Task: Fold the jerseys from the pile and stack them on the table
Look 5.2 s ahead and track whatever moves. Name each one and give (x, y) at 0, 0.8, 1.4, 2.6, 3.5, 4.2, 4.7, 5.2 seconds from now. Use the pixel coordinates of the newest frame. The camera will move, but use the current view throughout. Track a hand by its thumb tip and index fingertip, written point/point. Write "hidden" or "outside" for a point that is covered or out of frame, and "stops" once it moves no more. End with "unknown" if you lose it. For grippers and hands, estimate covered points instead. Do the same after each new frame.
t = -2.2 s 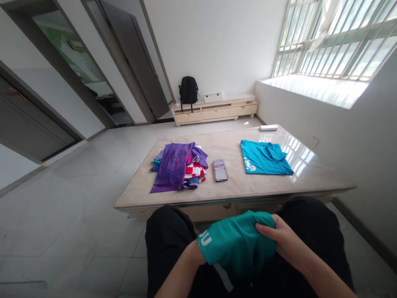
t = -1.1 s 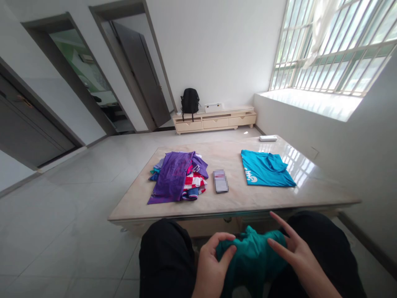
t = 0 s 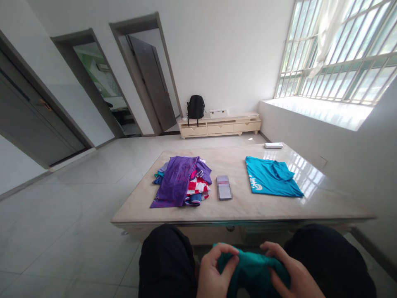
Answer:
teal green jersey: (251, 270) (250, 270) (250, 268) (267, 273) (273, 173) stops
purple jersey with pink-striped sleeves: (177, 180) (177, 180) (177, 180) (177, 180) (177, 180) (179, 175) (210, 204) (226, 237)
left hand: (236, 256)/(237, 256) (236, 259)/(239, 253) (231, 259)/(236, 238) (244, 233)/(251, 236) (215, 189)/(217, 188) (183, 185)/(184, 186) (244, 260)/(243, 260) (239, 220)/(240, 223)
right hand: (268, 270)/(259, 250) (265, 270)/(261, 273) (267, 264)/(258, 264) (289, 253)/(283, 257) (245, 190)/(239, 191) (220, 228)/(214, 232) (221, 204)/(211, 219) (234, 241)/(237, 239)

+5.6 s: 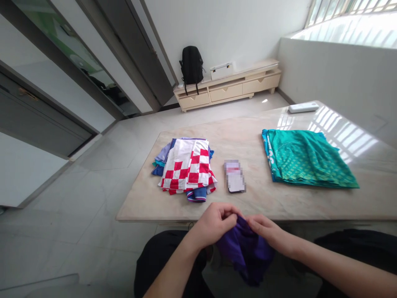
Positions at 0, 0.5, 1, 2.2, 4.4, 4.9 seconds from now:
purple jersey with pink-striped sleeves: (245, 248) (247, 238) (250, 237) (274, 212) outside outside
left hand: (238, 220)/(245, 221) (230, 209)/(237, 209) (254, 231)/(242, 193) (264, 256)/(263, 254) (212, 291)/outside outside/(260, 275)
right hand: (247, 221)/(245, 235) (242, 219)/(242, 220) (242, 218)/(240, 221) (283, 166)/(284, 163) unknown

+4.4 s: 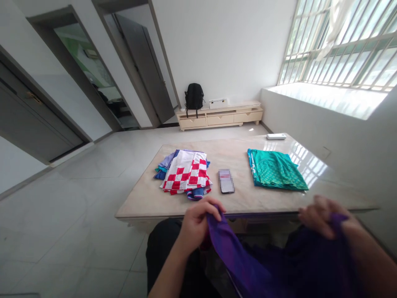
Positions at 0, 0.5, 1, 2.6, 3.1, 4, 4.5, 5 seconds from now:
purple jersey with pink-striped sleeves: (285, 265) (251, 277) (254, 276) (284, 262) (284, 118) (286, 167) (288, 172) (294, 159)
left hand: (216, 215)/(220, 224) (248, 229)/(241, 218) (244, 236)/(259, 235) (214, 250)/(214, 246) (259, 29)/(255, 35) (266, 196)/(270, 196) (267, 205)/(269, 206) (269, 175)/(269, 176)
right hand: (311, 224)/(309, 225) (250, 238)/(252, 234) (251, 245)/(252, 241) (341, 254)/(342, 242) unknown

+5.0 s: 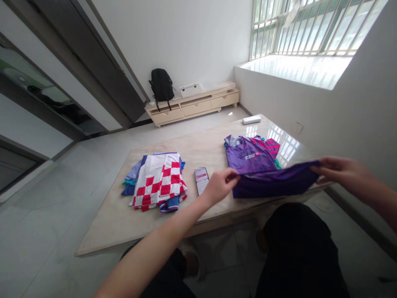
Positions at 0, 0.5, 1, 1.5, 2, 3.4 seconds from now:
purple jersey with pink-striped sleeves: (257, 166) (250, 160) (248, 163) stops
red and white checkered jersey: (159, 180) (159, 180) (159, 180) (159, 182) (176, 224) (170, 216)
left hand: (239, 177)/(241, 177) (218, 183)/(221, 178) (160, 204)/(159, 195) (150, 193)/(154, 193) outside (186, 229)/(191, 230)

